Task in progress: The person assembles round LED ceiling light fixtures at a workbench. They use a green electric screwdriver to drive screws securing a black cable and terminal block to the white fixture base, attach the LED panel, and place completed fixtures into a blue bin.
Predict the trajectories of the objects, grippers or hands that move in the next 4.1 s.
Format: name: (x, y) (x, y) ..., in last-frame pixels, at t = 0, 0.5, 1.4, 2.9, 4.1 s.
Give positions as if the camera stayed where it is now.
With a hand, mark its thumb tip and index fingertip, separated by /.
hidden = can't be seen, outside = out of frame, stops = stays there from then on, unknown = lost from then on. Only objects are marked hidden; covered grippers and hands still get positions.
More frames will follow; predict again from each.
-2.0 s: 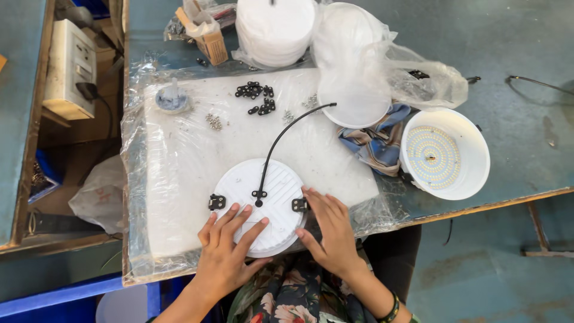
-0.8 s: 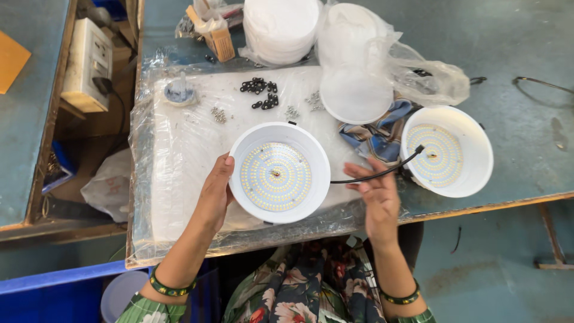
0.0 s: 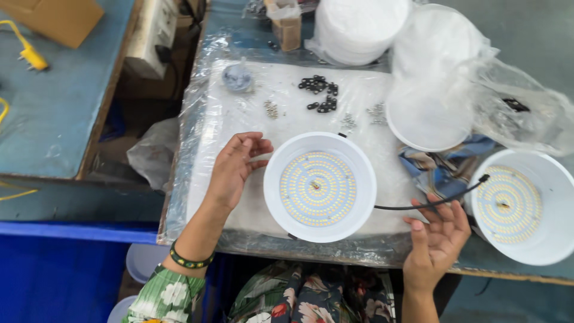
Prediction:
white diffuser disc: (430, 111) (430, 111) (435, 115) (428, 151) (330, 180)
left hand: (248, 142)/(260, 137) (228, 201)/(203, 143) (409, 143)/(416, 141) (370, 146)/(380, 126) (289, 180)/(297, 147)
right hand: (415, 220)/(453, 202) (415, 221)/(450, 201) (408, 224)/(427, 208) (477, 182)/(514, 137) (344, 230)/(375, 165)

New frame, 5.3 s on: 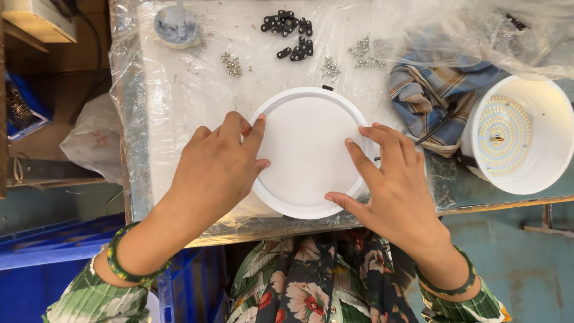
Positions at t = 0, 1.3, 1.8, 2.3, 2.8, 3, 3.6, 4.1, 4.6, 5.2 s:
white round LED fixture with black cable: (310, 153) (305, 148) (331, 153) (357, 156) (364, 171) (371, 168) (351, 173) (345, 182) (352, 184) (327, 188)
left hand: (264, 167)/(258, 122) (278, 147)/(256, 113) (267, 152)/(289, 127) (320, 169)/(370, 112) (346, 185)/(381, 109) (350, 185)/(382, 109) (330, 171)/(360, 120) (336, 173)/(350, 136) (345, 177)/(354, 144) (324, 176)/(322, 151)
right hand: (332, 198)/(350, 144) (352, 160)/(368, 131) (379, 165)/(388, 131) (364, 180)/(388, 123) (380, 176)/(389, 140) (396, 149)/(390, 128) (367, 160)/(369, 140) (362, 166)/(366, 151) (383, 171)/(375, 151) (336, 186)/(348, 157)

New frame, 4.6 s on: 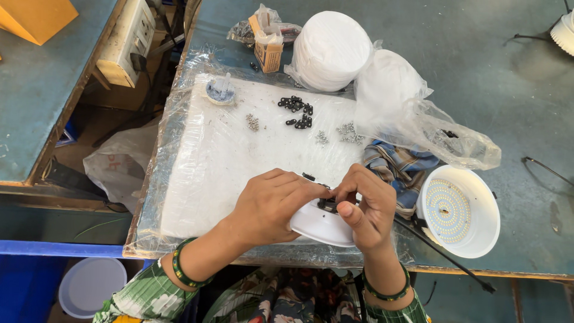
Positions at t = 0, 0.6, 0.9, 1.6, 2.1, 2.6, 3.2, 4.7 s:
white round LED fixture with black cable: (322, 220) (303, 220) (303, 221) stops
left hand: (318, 220)/(326, 191) (302, 215)/(303, 192) (295, 218)/(306, 192) (304, 222)/(312, 194) (304, 221)/(315, 195) (303, 219)/(307, 194) (300, 219)/(308, 193) (315, 217)/(308, 191)
right hand: (343, 207)/(342, 201) (310, 212)/(321, 201) (313, 214)/(324, 201) (325, 217)/(331, 201) (329, 219)/(334, 201) (318, 220)/(328, 204) (321, 219)/(330, 201) (319, 226)/(330, 201)

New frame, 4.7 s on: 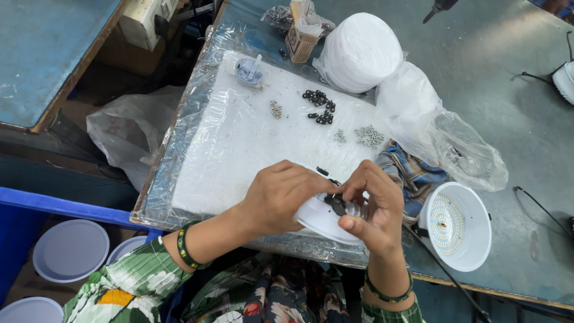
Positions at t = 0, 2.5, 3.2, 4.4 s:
white round LED fixture with black cable: (326, 215) (327, 160) (343, 169) (344, 204)
white diffuser disc: hidden (326, 161) (341, 182) hidden
left hand: (332, 211)/(331, 185) (336, 148)/(333, 121) (330, 169)/(352, 134) (339, 211)/(368, 195)
right hand: (342, 219)/(349, 199) (341, 206)/(385, 197) (302, 230)/(306, 220) (345, 240)/(363, 202)

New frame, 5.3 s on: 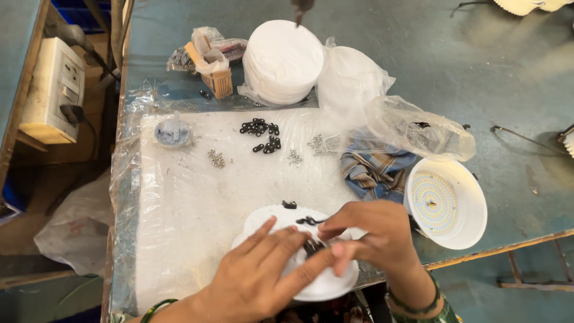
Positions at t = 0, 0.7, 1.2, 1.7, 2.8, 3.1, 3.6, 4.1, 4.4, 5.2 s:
white round LED fixture with black cable: (300, 251) (313, 251) (321, 242) (324, 241) (322, 234) (322, 233) (318, 218) (317, 213) (326, 218) (330, 221)
green electric screwdriver: (303, 8) (303, 8) (303, 8) (303, 8) (303, 8) (303, 8) (303, 8) (494, 47) (495, 143) (487, 161)
left hand: (307, 268)/(335, 246) (299, 252)/(338, 223) (296, 240)/(339, 198) (310, 238)/(343, 195) (303, 231)/(339, 186) (298, 229)/(336, 182) (284, 220)/(324, 168) (283, 216)/(319, 162) (296, 214)/(334, 164) (299, 216)/(338, 167)
right hand: (327, 250)/(328, 225) (306, 165)/(310, 162) (372, 209)/(366, 206) (342, 244)/(342, 235) (333, 226)/(346, 220) (335, 224)/(344, 218) (344, 43)/outside (442, 72)/(438, 62) (399, 166)/(415, 158) (393, 178)/(407, 170)

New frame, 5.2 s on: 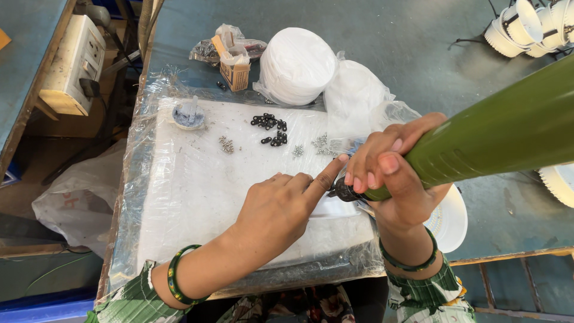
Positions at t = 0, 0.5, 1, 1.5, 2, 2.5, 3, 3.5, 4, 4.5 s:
white round LED fixture with black cable: (327, 205) (327, 203) (327, 206) (329, 206) (263, 185) (297, 183) (284, 199) (296, 182) (295, 186) (287, 200)
white diffuser disc: hidden hidden hidden hidden (264, 183) (297, 179) (283, 197) (293, 182) (293, 190) (283, 206)
green electric screwdriver: (466, 144) (457, 138) (451, 146) (464, 88) (368, 42) stops
left hand: (299, 200)/(340, 155) (300, 198)/(337, 155) (306, 202)/(338, 158) (297, 204)/(338, 162) (235, 166)/(215, 131) (258, 185)/(244, 157) (259, 179)/(265, 158) (259, 170)/(261, 148) (255, 181)/(258, 161) (272, 186)/(290, 158)
right hand: (391, 156)/(402, 153) (376, 155)/(392, 152) (371, 159)/(392, 153) (418, 103)/(415, 92) (373, 131)/(373, 98) (320, 193)/(319, 177) (306, 201)/(308, 191) (317, 182)/(323, 164) (318, 186)/(323, 176) (303, 198)/(312, 174)

